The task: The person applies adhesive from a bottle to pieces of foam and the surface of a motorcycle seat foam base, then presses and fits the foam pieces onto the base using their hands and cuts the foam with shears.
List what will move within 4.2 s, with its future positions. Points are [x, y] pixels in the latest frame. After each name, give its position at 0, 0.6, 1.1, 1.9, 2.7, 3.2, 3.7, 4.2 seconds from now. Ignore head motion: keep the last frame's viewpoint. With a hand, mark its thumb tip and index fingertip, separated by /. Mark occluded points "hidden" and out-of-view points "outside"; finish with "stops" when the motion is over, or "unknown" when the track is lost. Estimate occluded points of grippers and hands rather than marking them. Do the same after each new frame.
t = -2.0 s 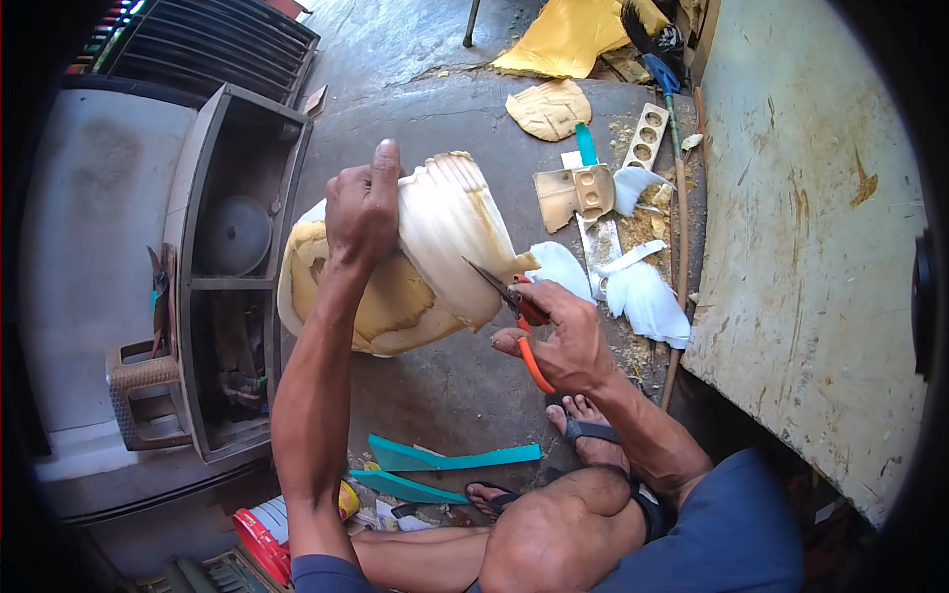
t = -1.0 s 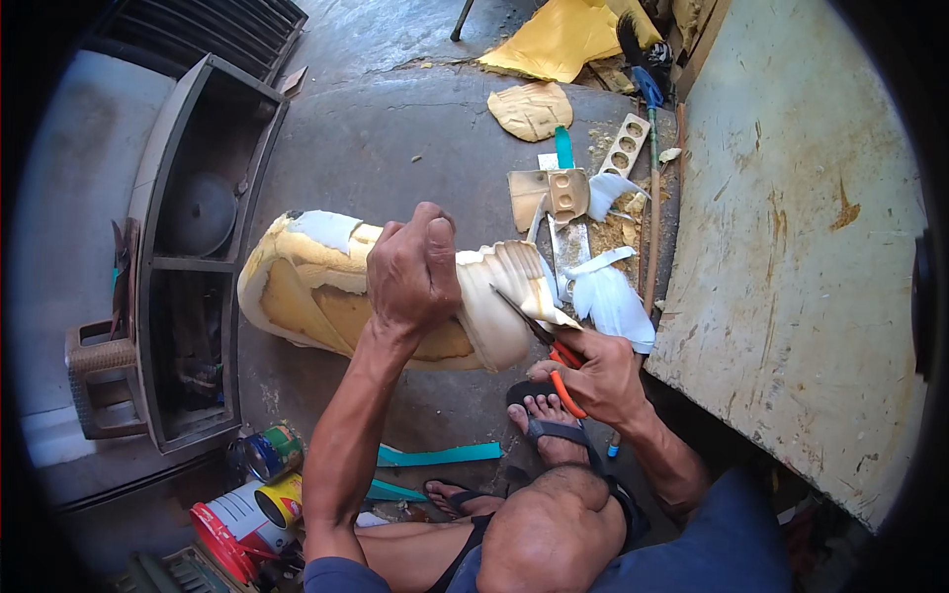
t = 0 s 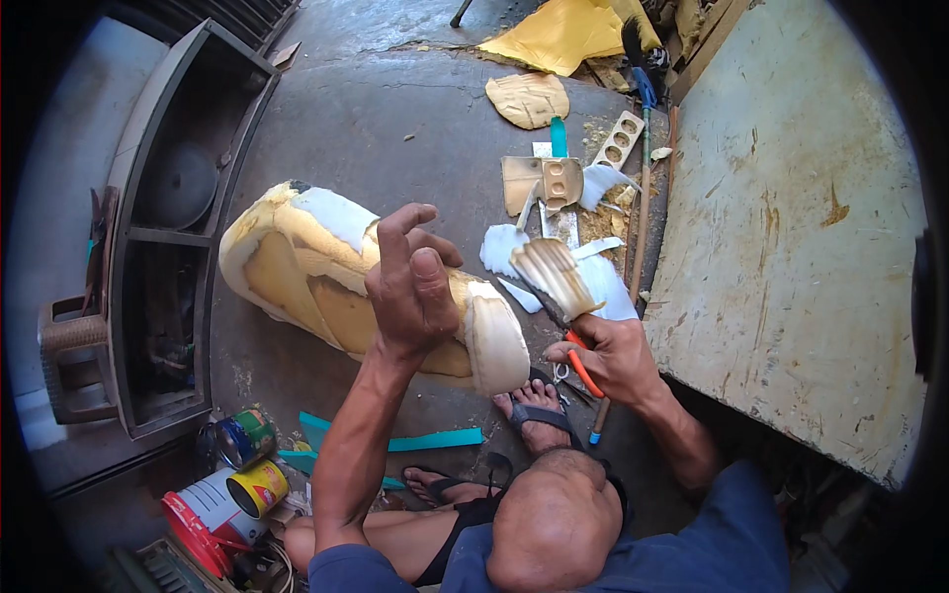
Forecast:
motorcycle seat foam base: [356, 289] [350, 293] [348, 295] [349, 296] [340, 276] [348, 270] [383, 271] [349, 295]
orange-handled shears: [572, 344] [566, 352] [566, 356] stops
ribbed cream foam scrap: [556, 277] [556, 236] stops
left hand: [423, 249]/[428, 209] [482, 266]/[473, 249] [443, 373]/[454, 351] [378, 341]/[385, 327] [303, 325]/[325, 300] [322, 331]/[339, 304] [247, 332]/[273, 314] [232, 317]/[265, 316]
right hand: [548, 366]/[573, 345] [545, 326]/[554, 304] [474, 268]/[492, 290] [487, 244]/[509, 264] unknown

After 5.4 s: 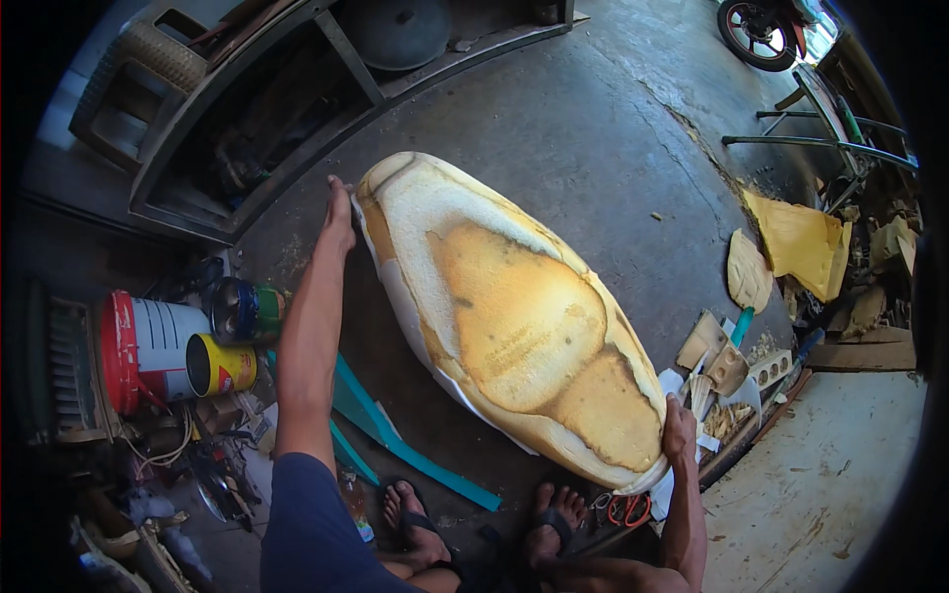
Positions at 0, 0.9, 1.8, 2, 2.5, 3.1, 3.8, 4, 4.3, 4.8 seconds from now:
motorcycle seat foam base: [512, 323] [509, 332] [509, 244] stops
wide tapered teal foam piece: [348, 452] [348, 452] [348, 452] [301, 409] [247, 414] [529, 434] [544, 441] [558, 423] [664, 395] [578, 411]
clear plastic adhesive bottle: [354, 507] [354, 507] [354, 507] [354, 507] [328, 513] [358, 479] [380, 495] [380, 475] [380, 456] hidden
left hand: [325, 175]/[344, 186] [378, 249]/[366, 238] [348, 303]/[341, 292] [335, 391]/[295, 386] [255, 422]/[233, 412] [441, 448]/[444, 418] [458, 455]/[465, 431] [462, 478]/[439, 403] [368, 467]/[364, 436] [483, 467]/[471, 410]
right hand: [674, 393]/[661, 418] [666, 392]/[657, 416] [505, 450]/[508, 431] [513, 435]/[513, 428] [495, 460]/[499, 447] [504, 468]/[508, 453] [514, 471]/[523, 424] [529, 448]/[534, 410] [684, 416]/[685, 394] [556, 451]/[554, 409]

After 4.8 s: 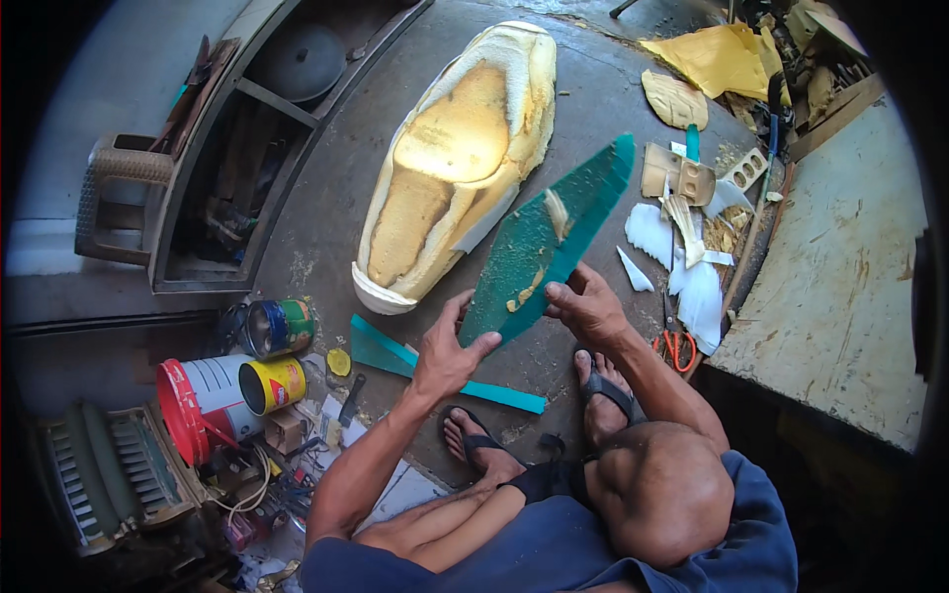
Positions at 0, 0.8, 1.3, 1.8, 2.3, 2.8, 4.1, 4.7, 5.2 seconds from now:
motorcycle seat foam base: [454, 166] [454, 166] [459, 155] [467, 215] [444, 256] [444, 253] [465, 270] stops
wide tapered teal foam piece: [546, 240] [578, 232] [638, 232] [609, 186] [534, 174] [540, 176] [549, 198] [551, 209] [551, 209]
left hand: [499, 336]/[472, 294] [532, 321]/[506, 283] [456, 244]/[491, 219] [416, 401]/[434, 377] [426, 441]/[432, 425] [426, 441]/[433, 425] [442, 437]/[456, 424] stops
right hand: [547, 286]/[540, 262] [599, 306]/[608, 255] [659, 224]/[637, 214] [614, 162]/[589, 157] [535, 146]/[543, 152] [536, 150]/[546, 158] [512, 182]/[561, 124] [579, 68]/[563, 94] [549, 83]/[549, 104]

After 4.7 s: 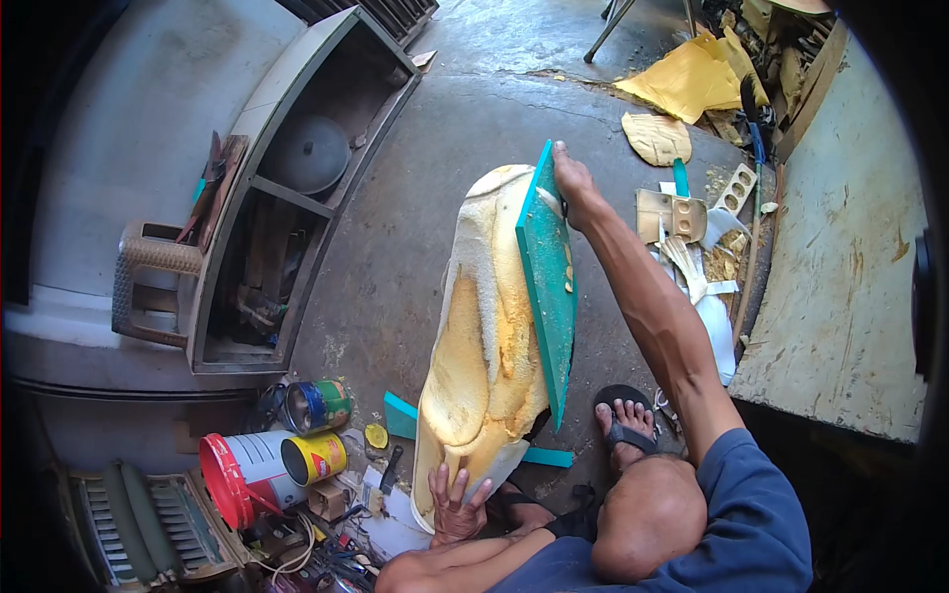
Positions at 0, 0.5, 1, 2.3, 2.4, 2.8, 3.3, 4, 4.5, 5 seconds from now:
motorcycle seat foam base: [482, 348] [480, 339] [467, 342] [461, 338] [460, 338] [456, 340] [454, 348] [429, 336] [390, 330] [398, 325]
wide tapered teal foam piece: [549, 282] [552, 284] [504, 276] [493, 285] [506, 291] [488, 288] [477, 264] [450, 253] [454, 254] [480, 267]
left hand: [476, 497]/[489, 484] [475, 501]/[488, 488] [466, 496]/[472, 480] [461, 493]/[461, 475] unknown
right hand: [554, 138]/[547, 163] [531, 157]/[536, 176] [460, 213]/[523, 180] [464, 261]/[474, 190] [468, 263]/[469, 189] [455, 264]/[469, 191] [438, 300]/[467, 208] [455, 302]/[473, 248] [470, 219]/[473, 216] [508, 326]/[511, 279]

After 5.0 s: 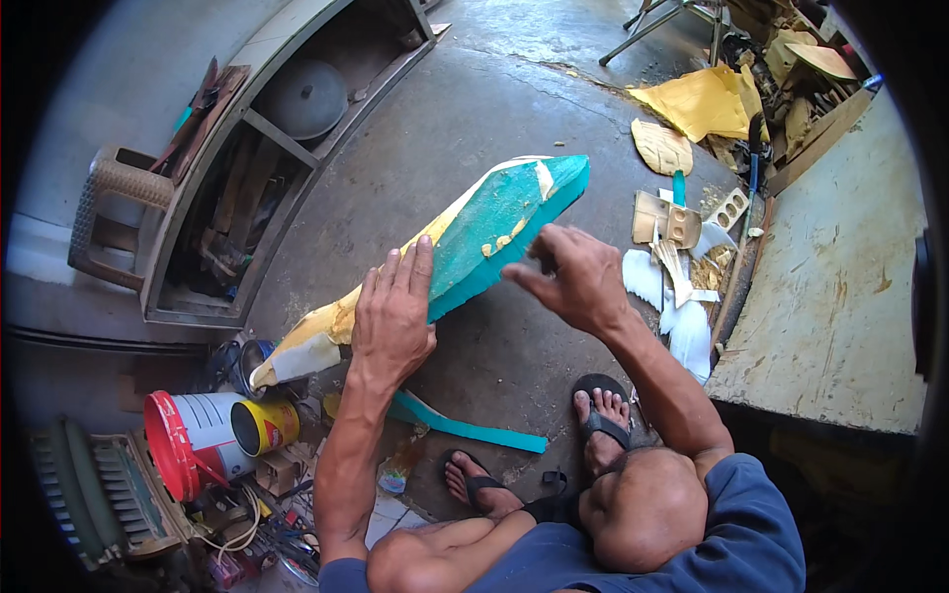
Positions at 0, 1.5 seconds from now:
motorcycle seat foam base: [408, 274] [443, 244]
left hand: [417, 306]/[423, 241] [404, 289]/[440, 227]
right hand: [516, 295]/[523, 248] [579, 222]/[568, 177]

